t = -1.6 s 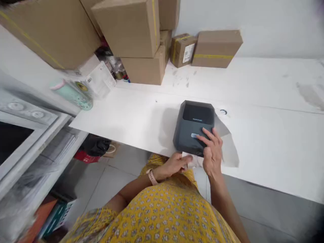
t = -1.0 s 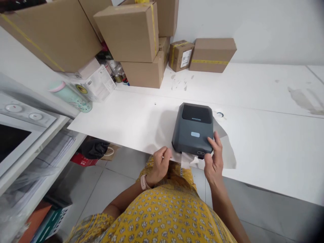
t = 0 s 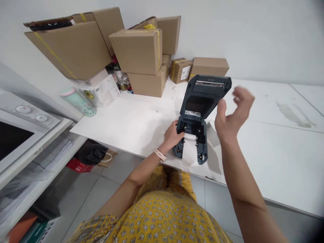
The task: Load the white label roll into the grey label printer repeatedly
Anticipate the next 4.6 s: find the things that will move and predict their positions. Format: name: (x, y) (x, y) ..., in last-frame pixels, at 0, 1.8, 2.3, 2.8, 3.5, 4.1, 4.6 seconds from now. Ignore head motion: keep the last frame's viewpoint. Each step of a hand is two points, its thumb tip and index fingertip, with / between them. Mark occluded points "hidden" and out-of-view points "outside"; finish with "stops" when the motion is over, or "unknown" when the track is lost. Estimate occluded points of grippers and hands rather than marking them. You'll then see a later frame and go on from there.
large white label roll: (217, 125) (217, 125) (217, 125) (205, 129) (188, 133) (190, 130) (191, 131)
small white label roll: (190, 137) (227, 141) stops
right hand: (219, 103)/(227, 87) (228, 146)/(228, 137) (215, 130)/(216, 120) unknown

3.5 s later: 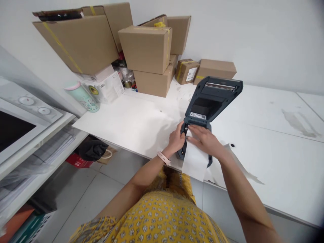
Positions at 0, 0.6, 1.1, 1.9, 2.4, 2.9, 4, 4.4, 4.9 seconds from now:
grey label printer: (198, 128) (198, 127) (198, 127) (199, 127) (199, 128) (199, 133) (199, 138) stops
left hand: (182, 133)/(184, 121) (183, 133)/(184, 121) (183, 133)/(183, 123) (193, 144)/(182, 130) (193, 154)/(181, 136) (192, 158)/(180, 137) (191, 146)/(183, 133) (186, 168)/(181, 164) (194, 175)/(191, 176)
right hand: (189, 138)/(188, 128) (187, 158)/(184, 144) (186, 160)/(183, 146) (189, 168)/(183, 156) (255, 90)/(257, 76) (238, 125)/(226, 113) (206, 151)/(216, 140) (207, 152)/(206, 141) (209, 153)/(202, 145)

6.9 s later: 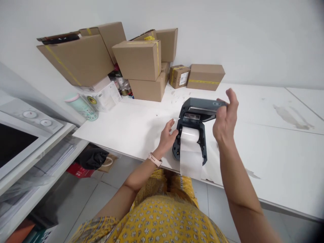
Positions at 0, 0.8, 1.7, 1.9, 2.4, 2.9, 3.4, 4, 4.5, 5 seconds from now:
large white label roll: (190, 135) (189, 133) (225, 126) (215, 130) stops
small white label roll: (225, 142) (225, 142) (225, 142) (225, 142) (225, 142) (210, 130) (192, 138) (186, 136) (187, 138) (188, 139)
left hand: (178, 130)/(175, 119) (177, 136)/(176, 122) (177, 137)/(177, 122) (177, 136)/(177, 122) (177, 137)/(177, 122) (177, 137)/(178, 123) (177, 136)/(178, 123) (178, 136)/(178, 124) stops
right hand: (221, 108)/(228, 89) (187, 135)/(184, 124) (222, 132)/(220, 114) (211, 134)/(209, 121) (229, 144)/(224, 136) (211, 135)/(204, 128) (183, 138)/(183, 136) (187, 151)/(183, 144) (183, 156)/(181, 149) (185, 159)/(181, 150)

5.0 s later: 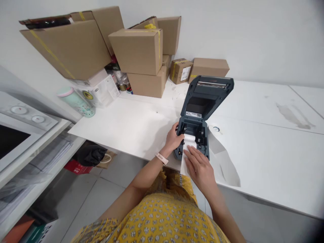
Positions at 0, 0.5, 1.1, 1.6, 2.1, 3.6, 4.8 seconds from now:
grey label printer: (194, 127) (194, 127) (194, 127) (194, 129) (195, 137) (195, 139) (196, 135)
left hand: (182, 136)/(181, 122) (183, 135)/(181, 123) (185, 136)/(181, 125) (190, 163)/(175, 141) (190, 165)/(175, 143) (195, 165)/(189, 174) (176, 130)/(178, 120)
right hand: (187, 159)/(183, 151) (187, 161)/(183, 152) (188, 163)/(184, 154) (236, 85)/(236, 76) (207, 157)/(203, 144) (209, 161)/(199, 148) (229, 135)/(234, 112)

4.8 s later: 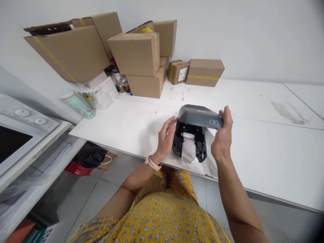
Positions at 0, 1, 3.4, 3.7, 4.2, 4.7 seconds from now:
grey label printer: (192, 131) (192, 125) stops
large white label roll: (212, 128) (212, 128) (215, 121) (189, 128) (188, 129) (189, 131)
small white label roll: (189, 136) (188, 134) hidden hidden (221, 143) (221, 143)
left hand: (173, 127)/(175, 118) (180, 132)/(178, 117) (177, 133)/(179, 117) stops
right hand: (221, 129)/(226, 108) (191, 134)/(186, 133) (205, 128)/(204, 113) (188, 135)/(184, 123) (182, 135)/(181, 124) (182, 155)/(182, 141)

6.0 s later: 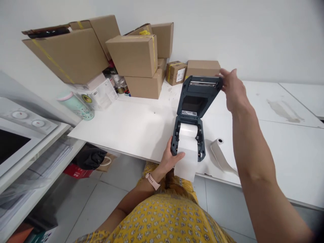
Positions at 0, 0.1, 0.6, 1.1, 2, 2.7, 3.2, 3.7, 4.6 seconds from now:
grey label printer: (189, 124) (189, 124) (191, 133) (190, 133) (189, 134) (189, 134) (188, 133) (190, 135) (191, 124)
left hand: (185, 151)/(173, 135) (185, 152)/(173, 136) (185, 155)/(172, 136) (184, 151)/(171, 135) (180, 157)/(173, 147) (186, 166)/(185, 167) (181, 158)/(179, 162) (176, 145)/(175, 133) (175, 122)/(173, 114)
right hand: (235, 70)/(222, 71) (231, 71)/(215, 75) (206, 154)/(204, 143) (201, 160)/(199, 147) (206, 158)/(197, 149) (203, 151)/(194, 145) (193, 146)/(189, 143) (208, 155)/(208, 142) (227, 94)/(224, 80)

